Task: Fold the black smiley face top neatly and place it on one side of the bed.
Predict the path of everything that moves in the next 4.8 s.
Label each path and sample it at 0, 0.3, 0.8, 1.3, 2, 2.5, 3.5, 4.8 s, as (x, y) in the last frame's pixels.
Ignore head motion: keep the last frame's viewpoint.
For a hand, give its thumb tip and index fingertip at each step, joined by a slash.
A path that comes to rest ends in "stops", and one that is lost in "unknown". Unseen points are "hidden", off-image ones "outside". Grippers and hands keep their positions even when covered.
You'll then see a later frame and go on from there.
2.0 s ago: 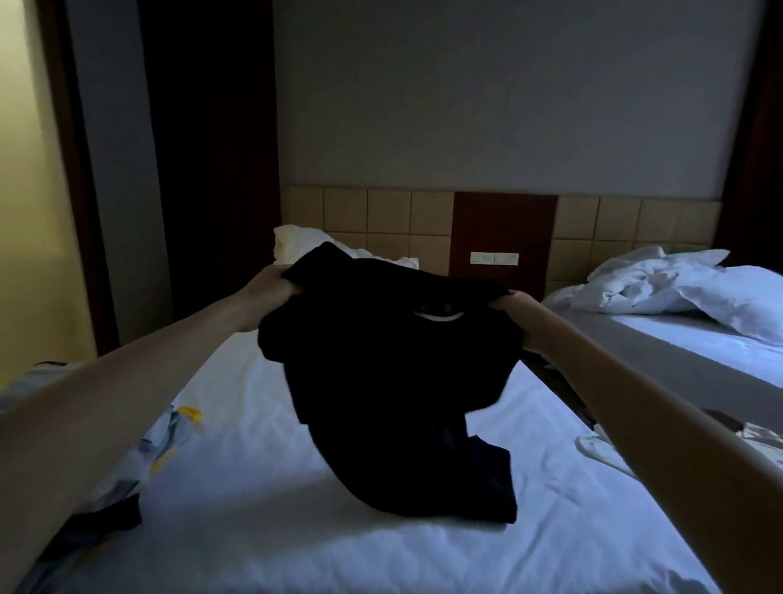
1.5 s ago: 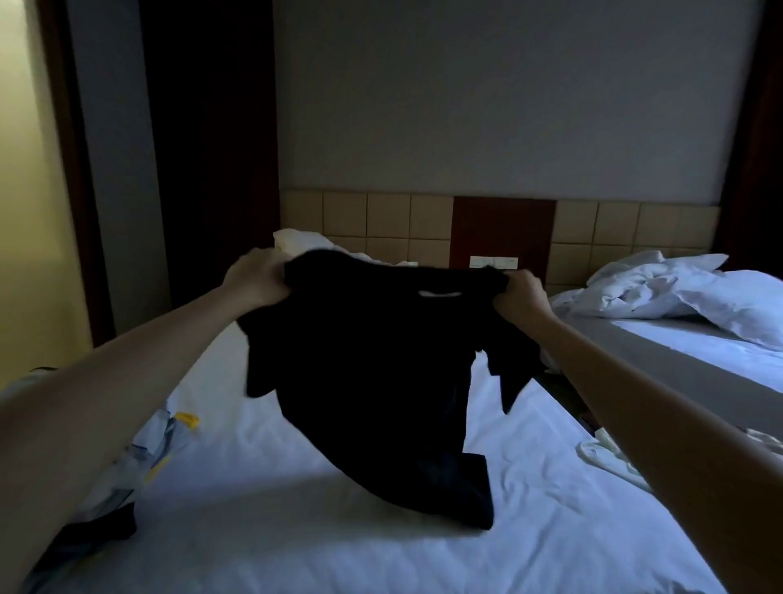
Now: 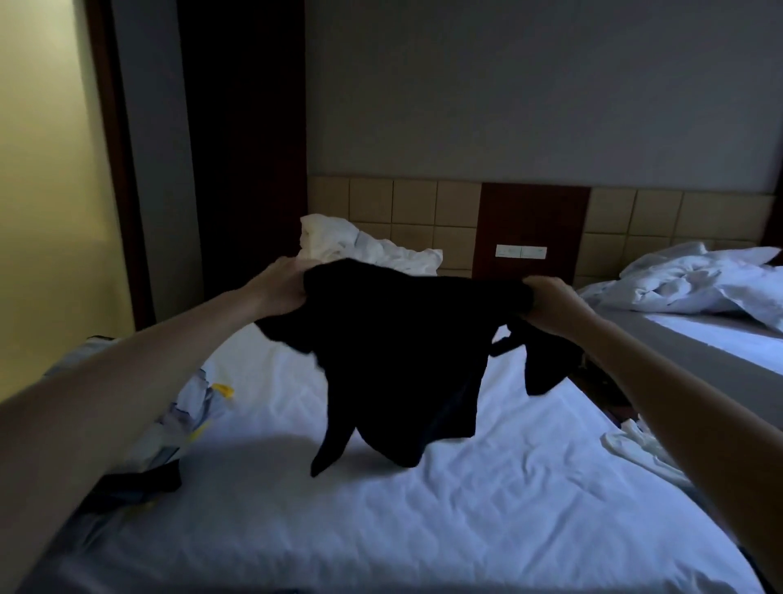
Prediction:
black smiley face T-shirt: (404, 349) (406, 423) (391, 362) (374, 359) (366, 393) (364, 404) (363, 438) (378, 443)
left hand: (316, 283)/(313, 291) (316, 399)/(317, 394) (324, 288)/(318, 293) (318, 386)/(322, 361) (297, 451)/(310, 429) (285, 449)/(281, 448) (229, 471)/(211, 466) (313, 514)/(322, 484)
right hand: (513, 305)/(513, 300) (489, 402)/(501, 393) (464, 304)/(459, 302) (440, 396)/(441, 366) (469, 429)/(462, 415) (464, 456)/(466, 447) (295, 548)/(291, 483) (317, 540)/(302, 527)

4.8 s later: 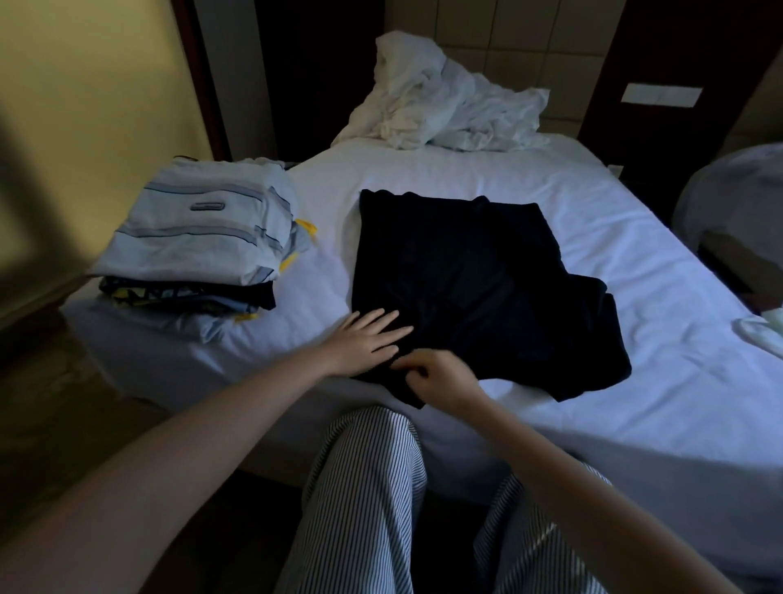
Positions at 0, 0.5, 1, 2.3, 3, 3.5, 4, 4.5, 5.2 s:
black smiley face T-shirt: (471, 291) (467, 291) (463, 285) (470, 286) (464, 280) (479, 267) (479, 263) (485, 252) (461, 281)
left hand: (399, 346)/(407, 322) (400, 353)/(409, 327) (432, 315)/(429, 296) (578, 346)/(592, 318) (623, 296)/(606, 294) (648, 302)/(640, 292) (660, 286)/(645, 288) (631, 286)/(645, 298) (517, 302)/(486, 292)
right hand: (406, 367)/(390, 354) (472, 312)/(476, 312) (472, 313)/(473, 308) (707, 340)/(705, 340) (675, 347)/(718, 353) (713, 359)/(700, 358) (686, 359)/(719, 360) (698, 346)/(696, 340) (557, 357)/(593, 321)

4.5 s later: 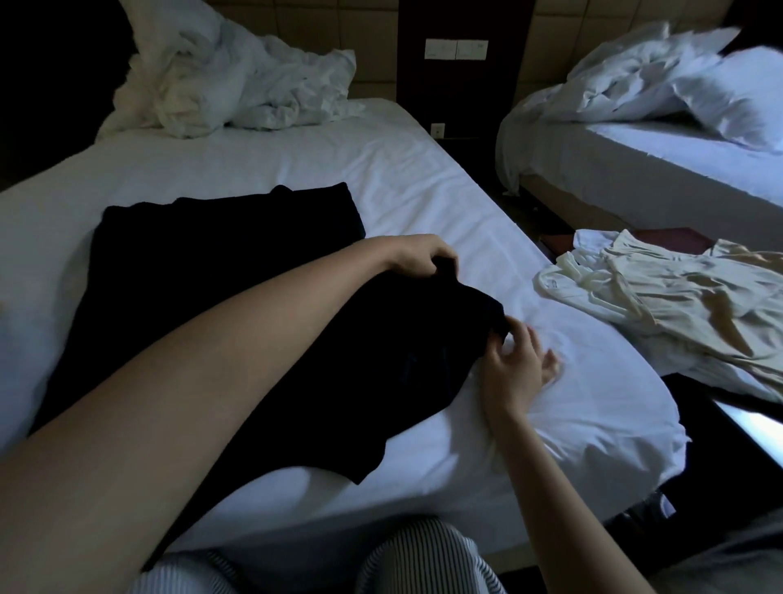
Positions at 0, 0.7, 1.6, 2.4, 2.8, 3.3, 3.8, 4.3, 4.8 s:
black smiley face T-shirt: (245, 276) (216, 327) (225, 365) (201, 374) (197, 375) (155, 478) outside (224, 380) (225, 382)
left hand: (427, 273)/(445, 283) (305, 330)/(273, 323) (258, 331)/(254, 320) (169, 446)/(204, 384) (101, 513)/(129, 455) outside/(14, 498) outside (81, 261)/(84, 279) (168, 276)/(170, 255)
right hand: (499, 328)/(499, 318) (352, 397)/(388, 335) (392, 439)/(352, 397) (358, 538)/(351, 402) (378, 466)/(360, 403) (353, 450)/(371, 487) (256, 478)/(266, 532) (280, 233)/(296, 231) (249, 246)/(269, 243)

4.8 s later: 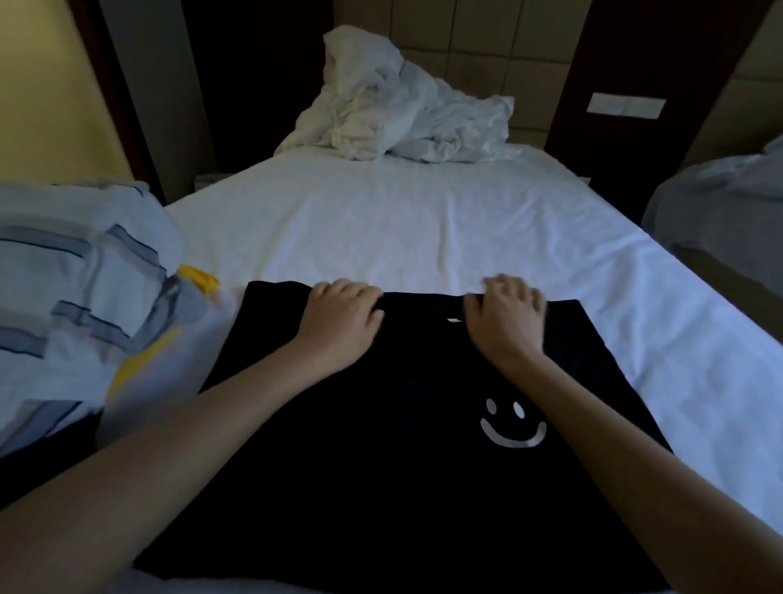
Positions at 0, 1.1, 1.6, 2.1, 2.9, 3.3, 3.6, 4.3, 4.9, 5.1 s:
black smiley face T-shirt: (410, 435) (430, 427) (424, 481) (417, 505) (444, 244) (387, 423) (385, 484) (395, 430) (393, 440) (389, 437)
left hand: (381, 303)/(381, 280) (427, 367)/(417, 287) (435, 398)/(426, 378) (437, 379)/(439, 385) (319, 81)/(332, 101) (242, 394)/(254, 355) (232, 425)/(187, 456) (379, 390)/(389, 356) (293, 390)/(230, 359) (315, 406)/(257, 383)
right hand: (469, 289)/(481, 288) (414, 487)/(434, 462) (419, 582)/(501, 543) (424, 491)/(418, 508) (680, 140)/(674, 155) (602, 458)/(585, 471) (603, 520)/(612, 584) (452, 399)/(448, 364) (405, 349)/(419, 319) (399, 363)/(421, 347)

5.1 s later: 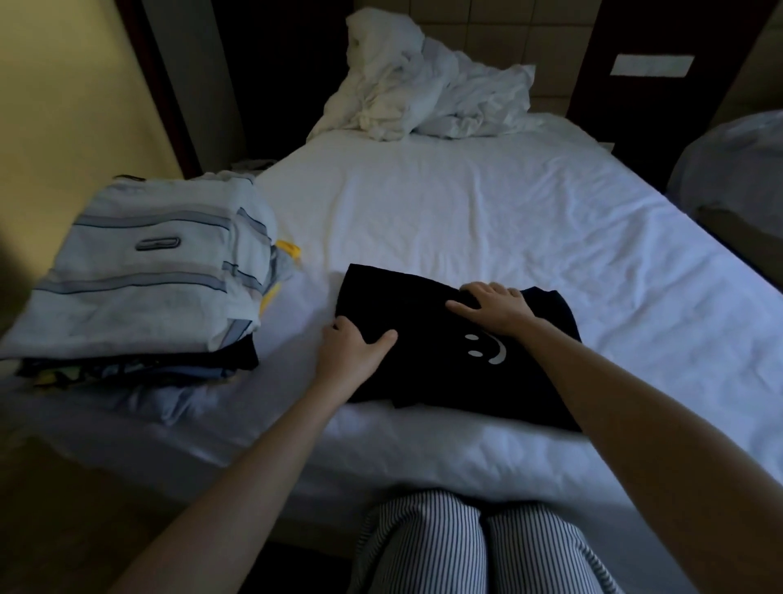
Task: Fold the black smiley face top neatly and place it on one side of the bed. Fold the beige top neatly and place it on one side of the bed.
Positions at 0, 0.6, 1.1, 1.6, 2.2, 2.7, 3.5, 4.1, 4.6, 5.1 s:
black smiley face T-shirt: (447, 347) (427, 420) (367, 577) hidden outside outside hidden hidden hidden hidden
left hand: (391, 330)/(344, 319) (396, 290)/(379, 247) (396, 333)/(405, 342) (315, 248)/(327, 228) (143, 212)/(124, 179) (173, 250)/(169, 228) (415, 298)/(415, 295) (770, 367)/(752, 360) (782, 360)/(766, 354) outside/(769, 357)
right hand: (447, 302)/(461, 294) (469, 320)/(489, 316) (461, 330)/(457, 344) (415, 266)/(409, 254) (160, 220)/(193, 194) (172, 265)/(200, 235) (469, 299)/(457, 294) outside outside outside

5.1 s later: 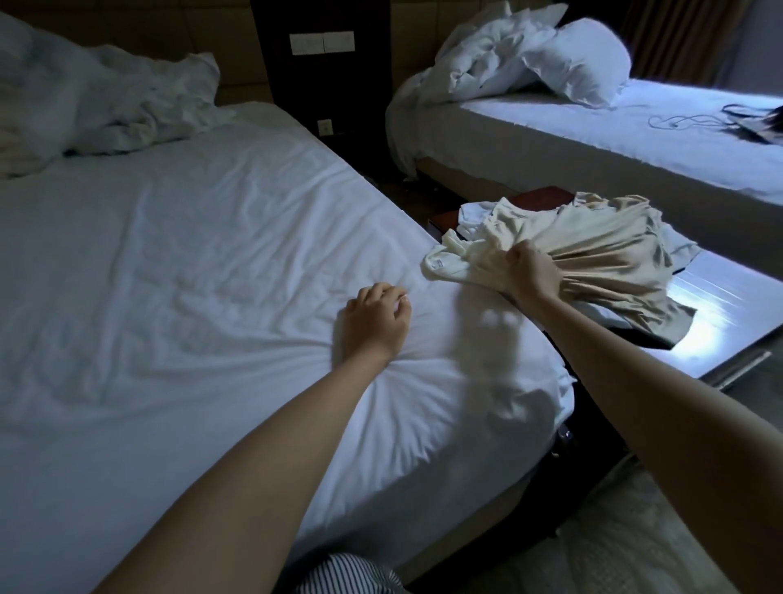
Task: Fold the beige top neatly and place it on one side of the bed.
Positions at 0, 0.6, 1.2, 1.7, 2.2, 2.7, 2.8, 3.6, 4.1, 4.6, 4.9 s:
beige printed T-shirt: (593, 257) (536, 283) (143, 390) outside hidden hidden hidden hidden outside hidden hidden
left hand: (404, 300)/(403, 296) (377, 265)/(391, 278) outside/(23, 280) outside unknown
right hand: (516, 255)/(514, 257) (403, 279)/(398, 254) (324, 289)/(316, 270) (66, 118)/(77, 110) outside outside outside (36, 164)/(39, 189) (54, 243)/(39, 159) (11, 188)/(32, 193) outside

